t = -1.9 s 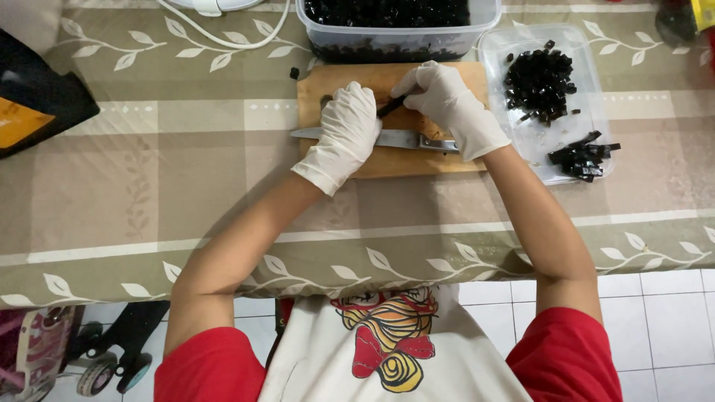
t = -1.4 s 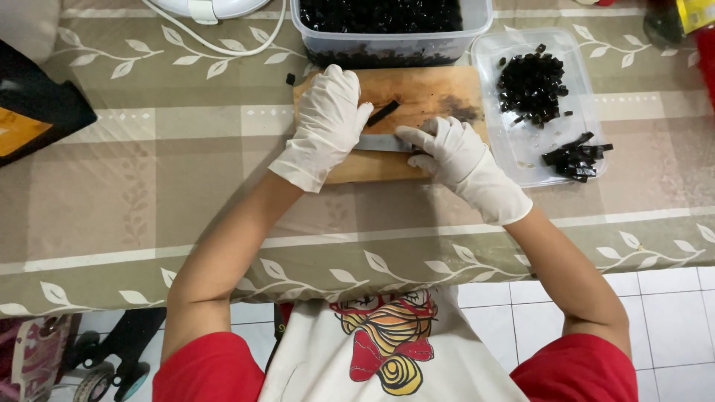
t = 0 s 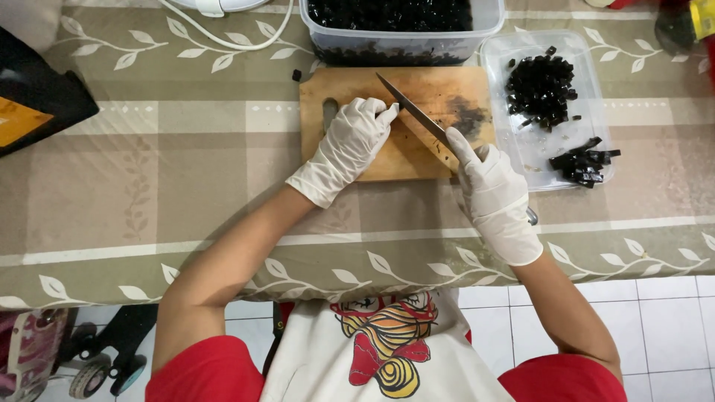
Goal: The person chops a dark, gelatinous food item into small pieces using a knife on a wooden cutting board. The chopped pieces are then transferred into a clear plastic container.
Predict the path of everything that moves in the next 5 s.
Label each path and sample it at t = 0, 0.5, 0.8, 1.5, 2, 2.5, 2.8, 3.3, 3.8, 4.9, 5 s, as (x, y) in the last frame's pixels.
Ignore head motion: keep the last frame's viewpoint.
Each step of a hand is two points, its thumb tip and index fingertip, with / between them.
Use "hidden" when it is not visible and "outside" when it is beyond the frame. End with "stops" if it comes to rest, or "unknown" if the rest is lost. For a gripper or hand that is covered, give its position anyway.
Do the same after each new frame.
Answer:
steel kitchen knife: (449, 142) (441, 139) (439, 139) (446, 151) (434, 143) (446, 151) (442, 152) (432, 145) (442, 154) (431, 158) (436, 157)
left hand: (383, 124)/(397, 108) (383, 124)/(396, 108) (379, 123)/(394, 109) (378, 119)/(385, 114) (380, 119)/(385, 115) (375, 126)/(380, 116) (380, 125)/(374, 117) stops
right hand: (463, 167)/(454, 130) (454, 180)/(445, 130) (457, 164)/(439, 126) (453, 184)/(446, 142) (445, 177)/(436, 131) (453, 183)/(445, 136) (464, 173)/(442, 142) (450, 169)/(429, 133) (447, 192)/(439, 140) (448, 175)/(428, 145) (442, 189)/(435, 144)

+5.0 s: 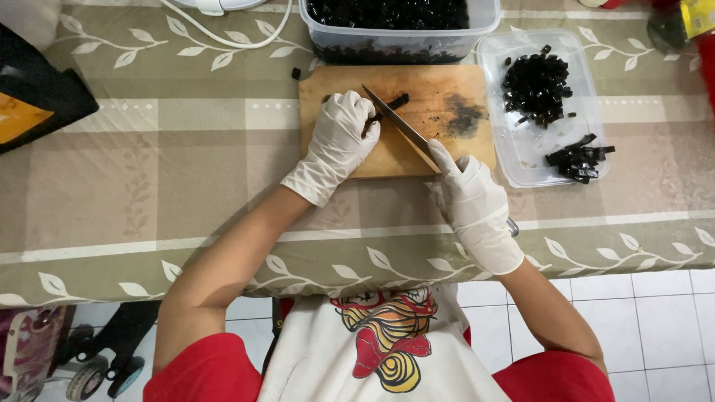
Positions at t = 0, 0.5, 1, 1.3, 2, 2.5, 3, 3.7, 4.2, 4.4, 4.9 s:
steel kitchen knife: (433, 155) (422, 150) (404, 137) (397, 137) stops
black jelly strip: (387, 111) (392, 105) (390, 106) (391, 105) (395, 101) (393, 102) (395, 97) (552, 75) (562, 76) hidden hidden
left hand: (374, 124)/(369, 116) (375, 104)/(377, 84) (375, 122)/(382, 103) (381, 115)/(388, 98) (394, 112)/(389, 93) (395, 112)/(389, 93) (400, 113)/(396, 87) (546, 82)/(559, 64) (552, 72)/(570, 67) (535, 70)/(551, 65) (374, 77)/(382, 67)
right hand: (439, 187)/(433, 142) (430, 147)/(418, 131) (434, 180)/(408, 136) (415, 174)/(410, 139) (394, 111)/(387, 88) (393, 116)/(391, 87) (397, 110)/(394, 84) (559, 89)/(564, 60) (571, 85)/(567, 60) (573, 72)/(570, 49) (409, 104)/(393, 86)

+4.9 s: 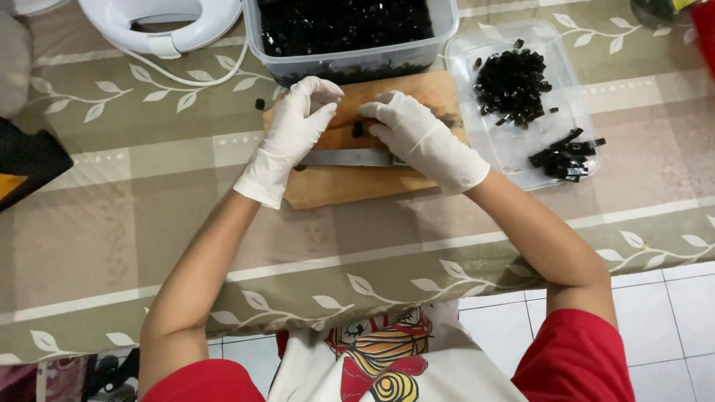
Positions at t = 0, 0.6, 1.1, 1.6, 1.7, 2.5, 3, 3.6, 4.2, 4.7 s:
black jelly strip: hidden hidden hidden hidden hidden hidden hidden hidden (562, 146) (541, 129)
small black jelly pieces: (359, 128) (354, 123) (350, 122) (362, 118) (382, 110) (527, 88) hidden hidden hidden hidden
left hand: (332, 105)/(339, 95) (340, 114)/(343, 103) (337, 109)/(341, 95) (334, 107)/(338, 94) (335, 108)/(340, 97) (420, 134)/(432, 122) (537, 159)/(548, 141) (542, 166)/(527, 151) (542, 160)/(535, 153) (529, 133)/(517, 126)
right hand: (374, 126)/(356, 110) (345, 132)/(352, 128) (358, 149)/(345, 138) (366, 139)/(356, 129) (389, 124)/(376, 117) (528, 96)/(516, 87) (590, 120)/(585, 111) (585, 148)/(577, 136) (586, 149)/(568, 138) (564, 110)/(548, 107)

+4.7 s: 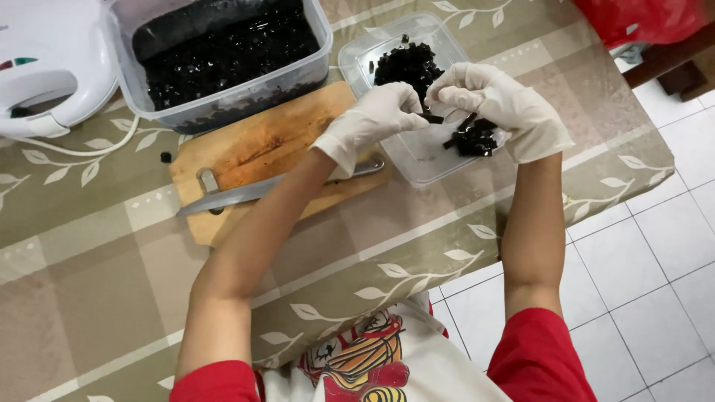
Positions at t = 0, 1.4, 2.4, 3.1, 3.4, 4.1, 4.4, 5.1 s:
steel kitchen knife: (279, 185) (279, 185) (285, 181) (322, 172) (335, 178) (337, 182) (330, 177) (339, 187)
black jelly strip: (431, 117) (262, 161) (252, 164) (252, 164) (269, 153) (264, 157) stops
left hand: (425, 123)/(414, 118) (265, 167)/(254, 172) (231, 149)/(217, 154) (233, 135)/(210, 124) (280, 157)/(267, 146) (272, 152)/(263, 150) (273, 152)/(264, 150) (268, 159)/(258, 156)
right hand: (442, 96)/(432, 95) (270, 159)/(265, 155) (300, 186)/(281, 172) (335, 183)/(321, 168) (352, 188)/(333, 167) (353, 190)/(332, 170) (345, 185)/(324, 162) (350, 197)/(333, 174)

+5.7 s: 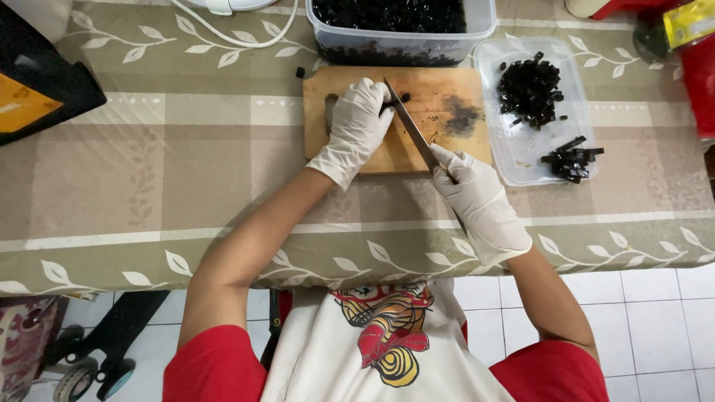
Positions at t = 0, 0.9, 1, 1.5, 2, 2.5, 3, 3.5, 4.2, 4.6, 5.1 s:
steel kitchen knife: (431, 160) (428, 158) (431, 160) (425, 161) (418, 150) (428, 159) (420, 158) (413, 155) (423, 155) (418, 136) (397, 124)
left hand: (391, 110)/(385, 100) (385, 111)/(379, 102) (385, 111)/(379, 102) (384, 112)/(378, 103) (384, 112)/(378, 103) (375, 118)/(371, 106) (377, 114)/(371, 106) (377, 114)/(370, 106) (377, 105)/(370, 99) (380, 90)/(376, 72) (376, 112)/(378, 95)
right hand: (435, 172)/(432, 153) (434, 169)/(431, 149) (435, 171)/(433, 152) (432, 172)/(428, 152) (422, 156)/(418, 137) (434, 169)/(430, 149) (429, 172)/(424, 151) (419, 168)/(414, 146) (431, 168)/(428, 147) (448, 138)/(408, 125) (424, 134)/(387, 114)

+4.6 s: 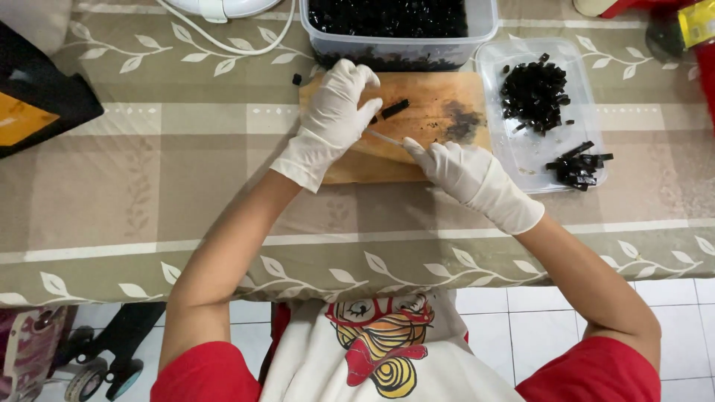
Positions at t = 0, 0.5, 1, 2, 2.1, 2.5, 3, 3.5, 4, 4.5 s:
steel kitchen knife: (417, 150) (395, 138) stops
black jelly strip: (392, 111) (392, 109) (392, 107) (393, 105) (393, 104) (416, 95) (534, 107) (540, 108) hidden hidden
left hand: (378, 102)/(373, 85) (376, 123)/(378, 106) (391, 120)/(389, 101) (398, 118)/(391, 97) (398, 117)/(393, 95) (420, 120)/(413, 91) (528, 122)/(529, 99) (525, 105)/(539, 102) (550, 169)/(553, 148) (547, 159)/(554, 152)
right hand: (448, 151)/(406, 139) (422, 147)/(385, 128) (411, 117)/(401, 95) (398, 116)/(393, 90) (397, 117)/(393, 90) (422, 105)/(416, 78) (549, 118)/(543, 94) (563, 115)/(551, 97) (599, 149)/(592, 133) (591, 144)/(585, 130)

